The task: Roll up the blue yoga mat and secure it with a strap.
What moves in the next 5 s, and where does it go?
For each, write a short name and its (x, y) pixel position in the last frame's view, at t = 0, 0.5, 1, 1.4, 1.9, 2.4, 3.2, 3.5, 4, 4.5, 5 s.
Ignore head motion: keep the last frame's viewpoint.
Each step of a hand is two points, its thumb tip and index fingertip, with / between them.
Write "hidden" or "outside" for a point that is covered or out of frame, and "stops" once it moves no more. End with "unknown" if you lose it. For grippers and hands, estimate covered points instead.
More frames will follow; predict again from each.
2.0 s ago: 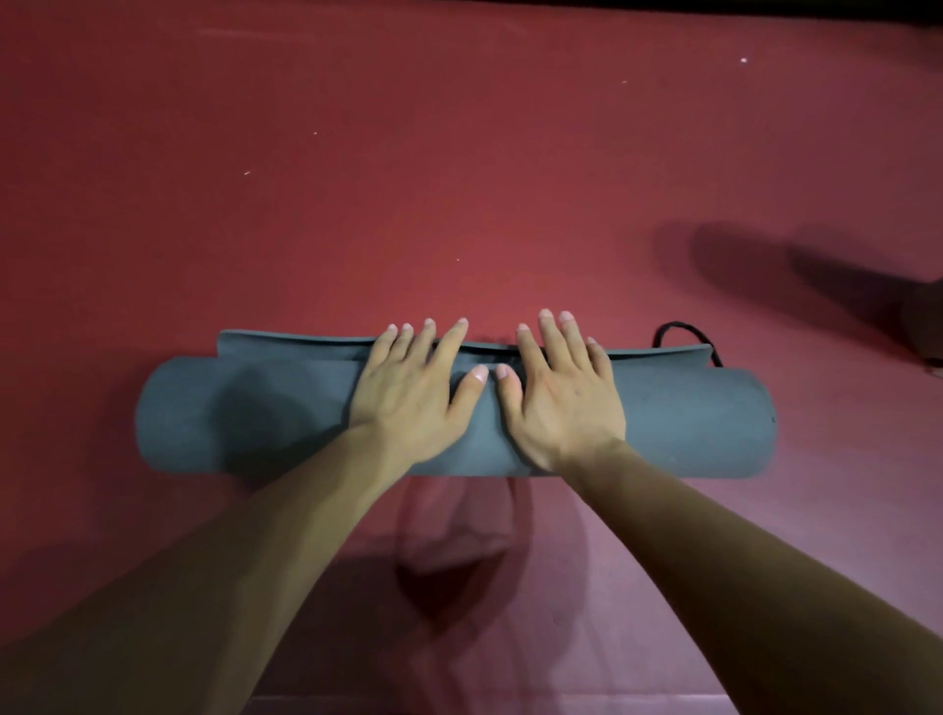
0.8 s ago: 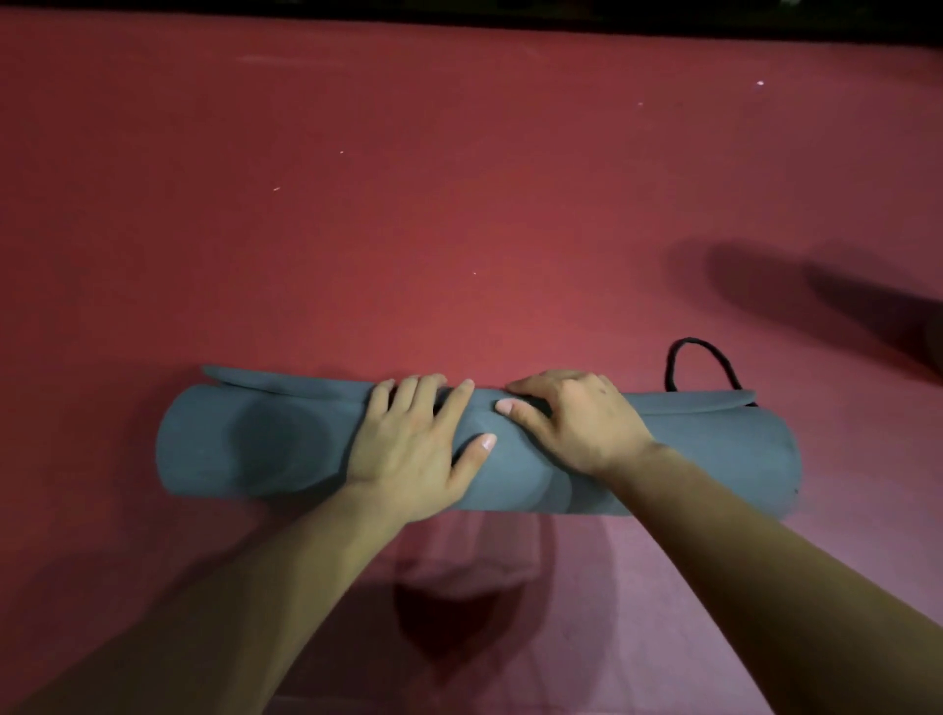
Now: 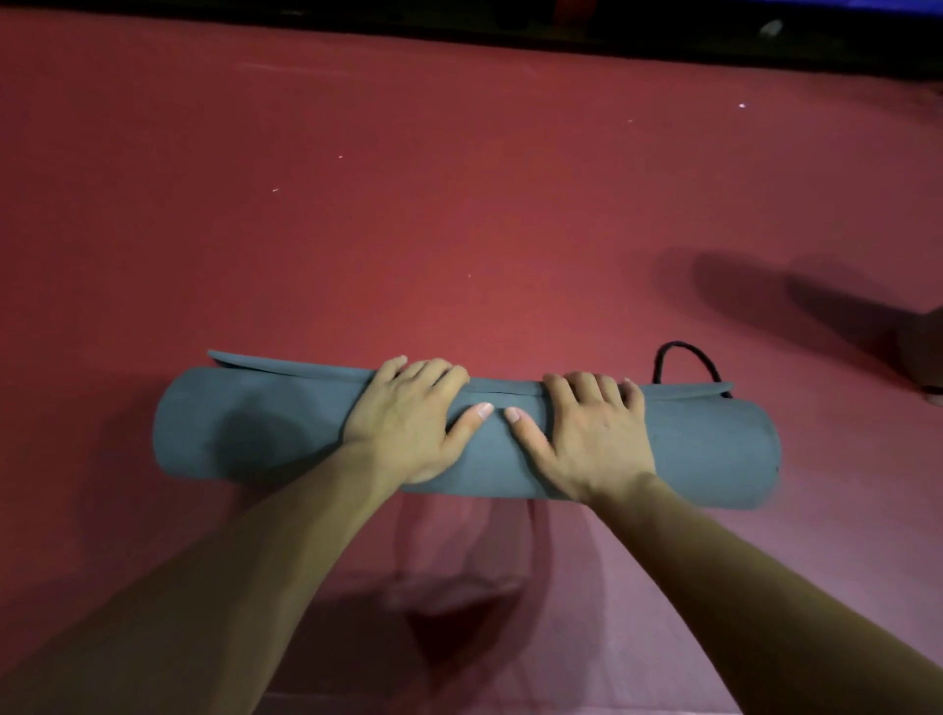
blue-gray yoga mat: (469, 439) (455, 434) (434, 433) (408, 422) (459, 458) (498, 420) (652, 152) (642, 140) (602, 159) (613, 175) (607, 162)
left hand: (482, 403)/(459, 385) (483, 402)/(465, 383) (635, 364)/(619, 383) (667, 417)/(641, 408) (702, 413)/(700, 390) (822, 308)/(819, 279) unknown
right hand: (516, 408)/(555, 391) (553, 415)/(578, 389) (633, 418)/(627, 408) (685, 443)/(701, 437) (734, 469)/(738, 523) (837, 355)/(840, 412) unknown

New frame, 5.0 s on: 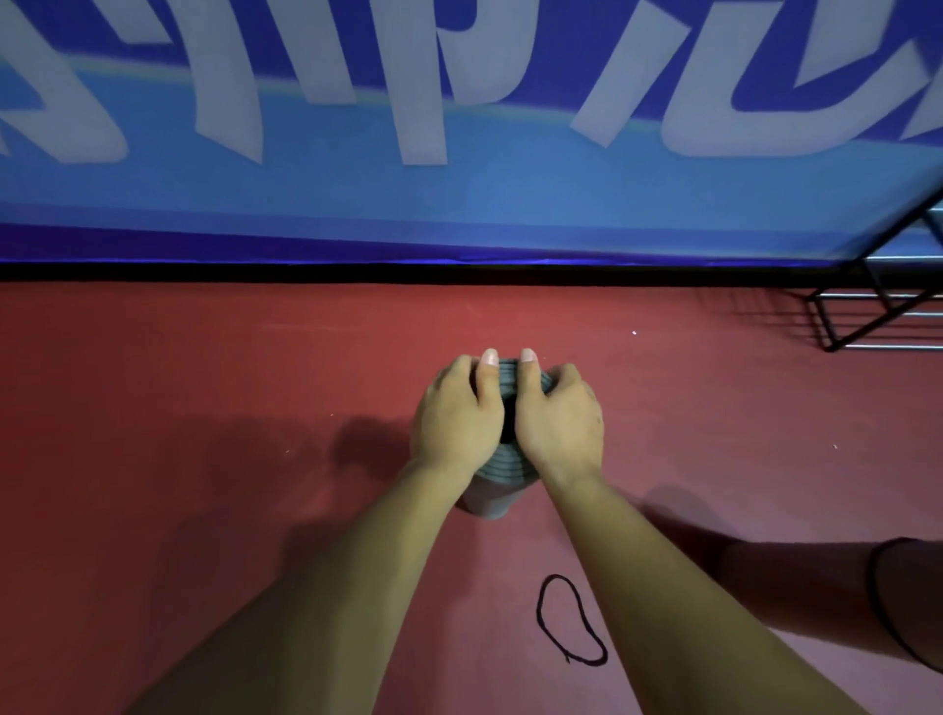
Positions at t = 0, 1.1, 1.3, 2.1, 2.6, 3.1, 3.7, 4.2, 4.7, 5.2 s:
blue-gray yoga mat: (501, 460) (470, 387) (468, 421) stops
black loop strap: (570, 622) (570, 622) (570, 622) (570, 622) (583, 596) (594, 561) (507, 494) (507, 475) (514, 476) (518, 488)
left hand: (482, 353)/(485, 377) (569, 438)/(555, 403) (613, 497)/(604, 466) (575, 596)/(556, 578) (563, 583)/(556, 568) (585, 538)/(570, 521) (475, 384)/(454, 390) (483, 334)/(451, 370) (461, 338)/(443, 364) (471, 335)/(463, 365)
right hand: (533, 350)/(537, 384) (608, 422)/(610, 398) (641, 463)/(641, 437) (599, 614)/(601, 610) (597, 598)/(599, 605) (608, 540)/(608, 550) (517, 400)/(519, 405) (530, 338)/(531, 358) (542, 339)/(539, 349) (582, 366)/(571, 390)

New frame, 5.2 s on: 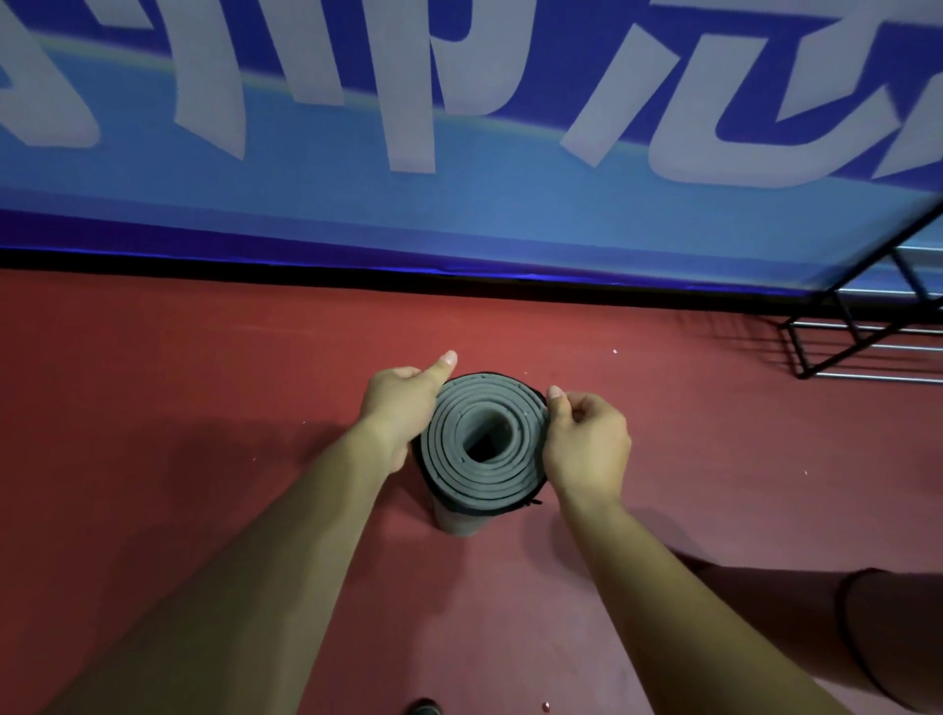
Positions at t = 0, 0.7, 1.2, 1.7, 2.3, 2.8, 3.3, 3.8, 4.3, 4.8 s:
blue-gray yoga mat: (480, 469) (466, 468) (473, 473) (486, 468) (492, 487) (480, 499) (476, 513) stops
black loop strap: (491, 512) (464, 511) (468, 519) (491, 535) (502, 573) (490, 542) (487, 519) (477, 531) (473, 543) (471, 558)
left hand: (449, 348)/(440, 379) (430, 367)/(420, 413) (444, 389)/(441, 356) (506, 495)/(433, 378) (523, 525)/(428, 390) (501, 507)/(434, 387) (484, 503)/(438, 393) (483, 499)/(445, 410) (473, 526)/(441, 429) (474, 529)/(436, 428)
right hand: (562, 385)/(550, 410) (494, 398)/(522, 374) (497, 409)/(539, 375) (474, 481)/(562, 395) (489, 515)/(535, 423) (481, 500)/(555, 415) (482, 491)/(532, 417) (481, 503)/(507, 452) (474, 514)/(509, 452) (471, 523)/(500, 471)

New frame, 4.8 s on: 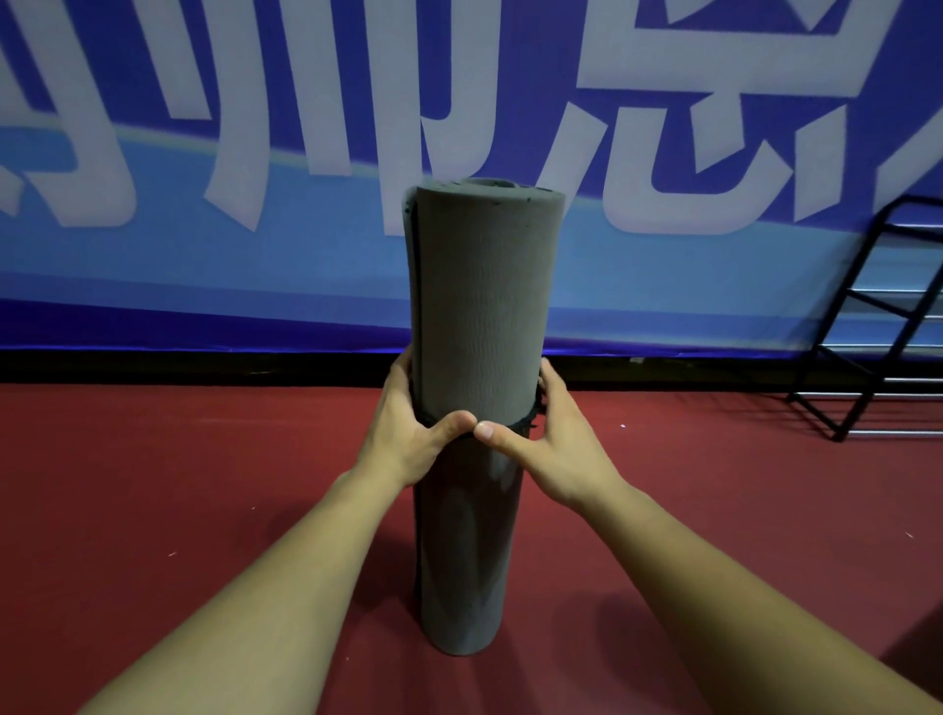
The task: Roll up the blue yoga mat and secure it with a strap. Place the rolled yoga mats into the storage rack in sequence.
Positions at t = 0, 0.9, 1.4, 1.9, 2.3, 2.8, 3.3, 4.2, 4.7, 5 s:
blue-gray yoga mat: (473, 427) (476, 390) (459, 146) outside hidden outside outside outside outside outside
black loop strap: (477, 426) (480, 433) (467, 302) outside outside outside outside outside outside hidden
left hand: (480, 408)/(424, 349) (485, 373)/(416, 324) (450, 103)/(415, 174) outside outside outside outside outside outside outside
right hand: (474, 423)/(508, 365) (495, 376)/(537, 342) (522, 101)/(515, 200) outside outside outside outside outside outside outside

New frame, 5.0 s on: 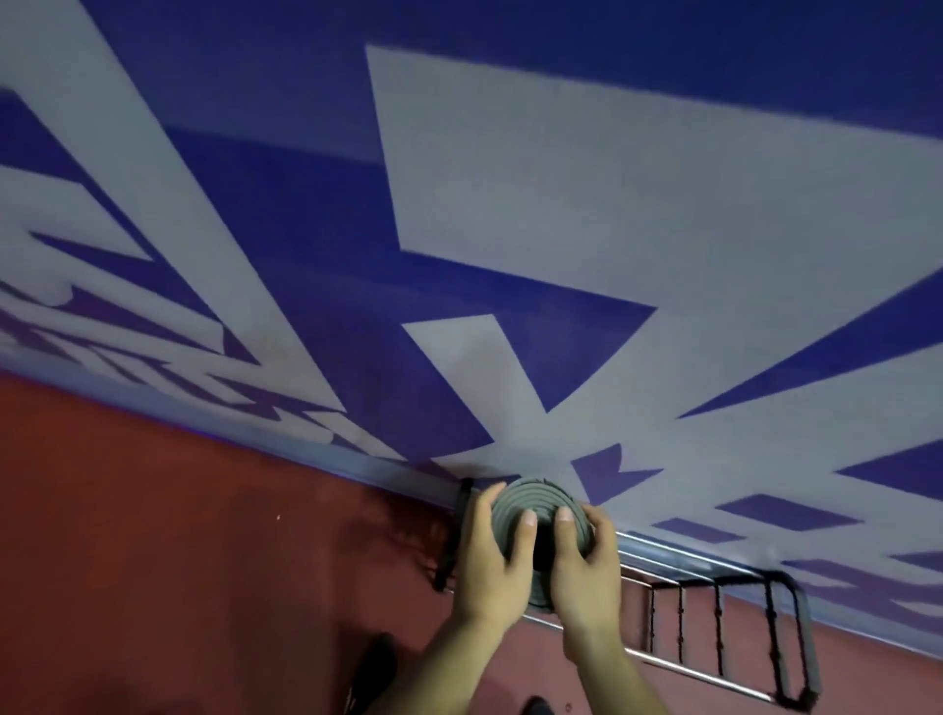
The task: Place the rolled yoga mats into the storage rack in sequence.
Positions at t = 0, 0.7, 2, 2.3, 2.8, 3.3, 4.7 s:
blue-gray yoga mat: (539, 553) (506, 548) (496, 553) stops
left hand: (529, 511)/(507, 484) (489, 526)/(478, 506) (475, 511)/(476, 497) (482, 516)/(480, 499) (533, 516)/(522, 492) (618, 601)/(608, 569) outside
right hand: (562, 511)/(565, 507) (516, 521)/(523, 514) (514, 516)/(520, 504) (519, 521)/(532, 506) (563, 516)/(570, 497) (645, 613)/(649, 583) outside

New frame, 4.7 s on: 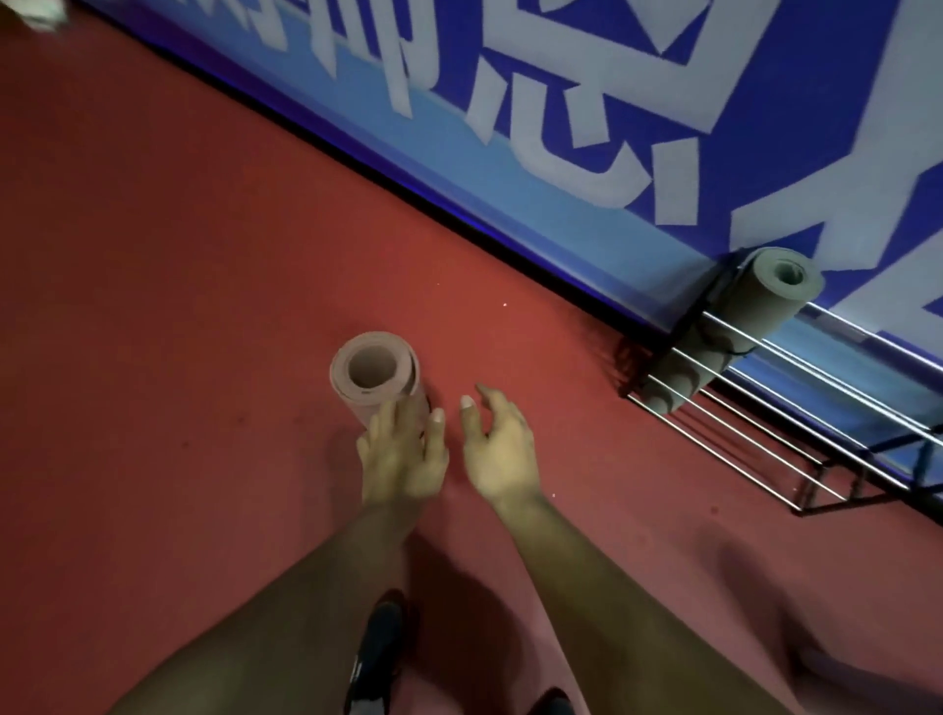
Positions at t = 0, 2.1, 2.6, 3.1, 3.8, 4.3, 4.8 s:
pink yoga mat: (383, 386) hidden hidden outside outside outside outside

